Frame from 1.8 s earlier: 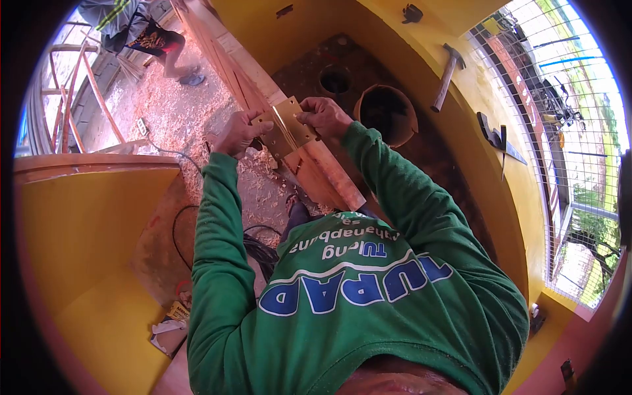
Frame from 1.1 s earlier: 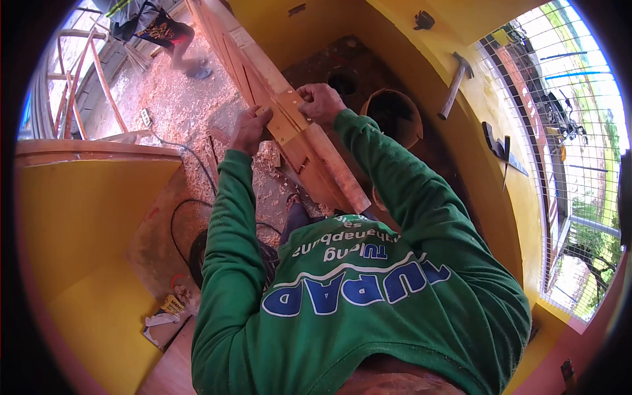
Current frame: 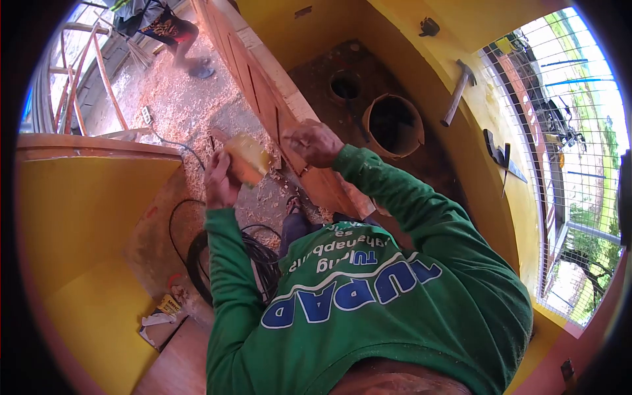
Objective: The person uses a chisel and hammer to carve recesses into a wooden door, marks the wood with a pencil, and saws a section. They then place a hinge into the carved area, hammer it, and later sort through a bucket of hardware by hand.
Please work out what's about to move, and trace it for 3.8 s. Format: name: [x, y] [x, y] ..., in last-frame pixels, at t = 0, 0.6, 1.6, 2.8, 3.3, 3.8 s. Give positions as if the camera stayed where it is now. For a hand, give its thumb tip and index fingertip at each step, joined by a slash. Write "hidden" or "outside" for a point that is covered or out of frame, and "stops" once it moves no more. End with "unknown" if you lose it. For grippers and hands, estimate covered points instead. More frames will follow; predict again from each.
brass door hinge: [247, 160] [292, 115] [297, 113] stops
left hand: [224, 154]/[227, 149] [278, 112]/[280, 108] [300, 111]/[293, 124] [297, 97]/[290, 121] [300, 109]/[287, 118] [299, 106]/[291, 116]
right hand: [292, 142]/[287, 132] [307, 110]/[308, 101] [308, 118]/[307, 109] [332, 112]/[333, 103] [314, 124]/[309, 106] [309, 126]/[310, 98]

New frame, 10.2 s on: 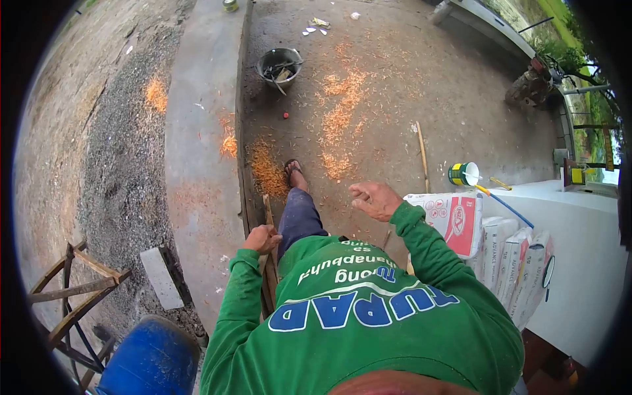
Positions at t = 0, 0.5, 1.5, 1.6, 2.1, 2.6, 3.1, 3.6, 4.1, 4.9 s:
brass door hinge: hidden hidden [282, 71] [280, 68] [206, 97] [216, 108] stops
brass door hinge: hidden hidden [273, 48] [273, 48] [281, 68] [280, 46] [221, 96] [209, 122] stops
large metal snips: [284, 66] [284, 66] [284, 66] [284, 66] [284, 66] [284, 66] [284, 66] [284, 66] [279, 57] [215, 28]
left hand: [279, 235]/[273, 234] [231, 85]/[231, 91] [283, 70]/[284, 75] [277, 64]/[279, 67] [201, 98]/[201, 102] [214, 107]/[214, 115] [215, 95]/[215, 99] [219, 119]/[214, 128] [351, 56]/[347, 59] [383, 51]/[388, 54]
right hand: [356, 205]/[352, 190] [361, 83]/[362, 86] [286, 64]/[287, 66] [284, 57]/[286, 60] [285, 68]/[286, 69] [284, 45]/[284, 47] [257, 73]/[256, 77] [306, 61]/[303, 57] [288, 55]/[292, 56] [235, 24]/[230, 21]

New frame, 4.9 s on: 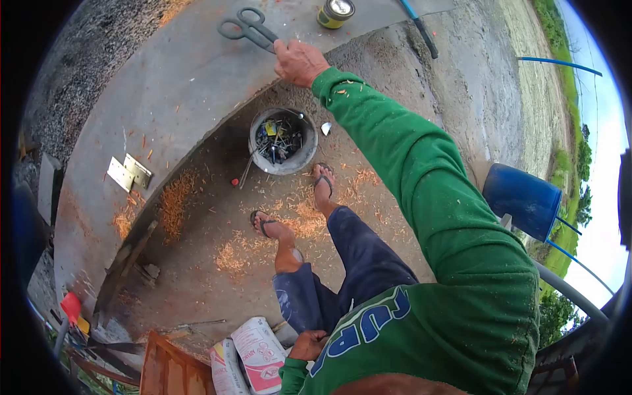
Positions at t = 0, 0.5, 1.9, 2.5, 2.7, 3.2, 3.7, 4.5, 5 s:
large metal snips: [253, 32] [295, 59] hidden hidden hidden hidden hidden hidden hidden
yellow and blue packet: [271, 128] [271, 128] [271, 128] [291, 132] [292, 138] [307, 148] [297, 161] stops
small clear plastic bag: hidden hidden hidden hidden hidden hidden [283, 131] [250, 170] [229, 197]
bent rebar rod with loop handle: [247, 168] [247, 168] [247, 168] [247, 168] [247, 168] [247, 168] [247, 168] [250, 151] [232, 177]
left hand: [331, 337]/[331, 340] [332, 353]/[332, 349] [268, 133]/[256, 132] [292, 148]/[289, 144] [299, 157]/[297, 155] [316, 163]/[311, 156] [292, 146]/[275, 138] [267, 169]/[260, 166] [242, 207]/[235, 202]
right hand: [281, 63]/[284, 48] [388, 294]/[384, 288] [302, 118]/[296, 107] [312, 106]/[306, 100] [303, 115]/[293, 111] [284, 134]/[280, 134] [282, 126]/[281, 128] [305, 141]/[303, 138] [282, 153]/[275, 154]

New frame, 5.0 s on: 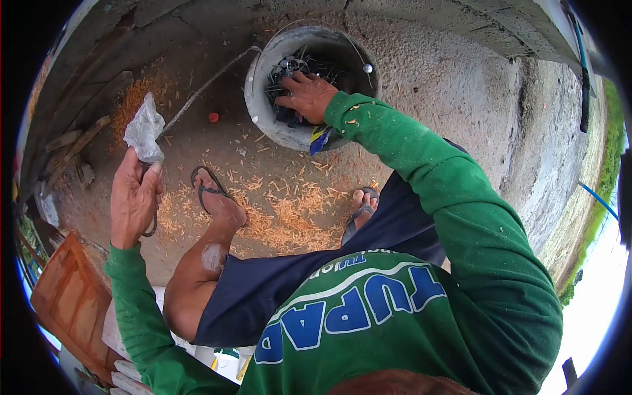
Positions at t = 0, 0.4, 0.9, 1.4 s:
small clear plastic bag: [145, 129] [121, 209] [113, 199] [202, 142]
bent rebar rod with loop handle: [192, 100] [153, 137] [154, 127] [220, 175]
left hand: [158, 162]/[156, 145] [153, 236]/[150, 221] [147, 226]/[144, 212] [217, 151]/[212, 152]
right hand: [301, 109]/[289, 105] [313, 110]/[301, 105] [342, 90]/[333, 77] [350, 58]/[356, 46]

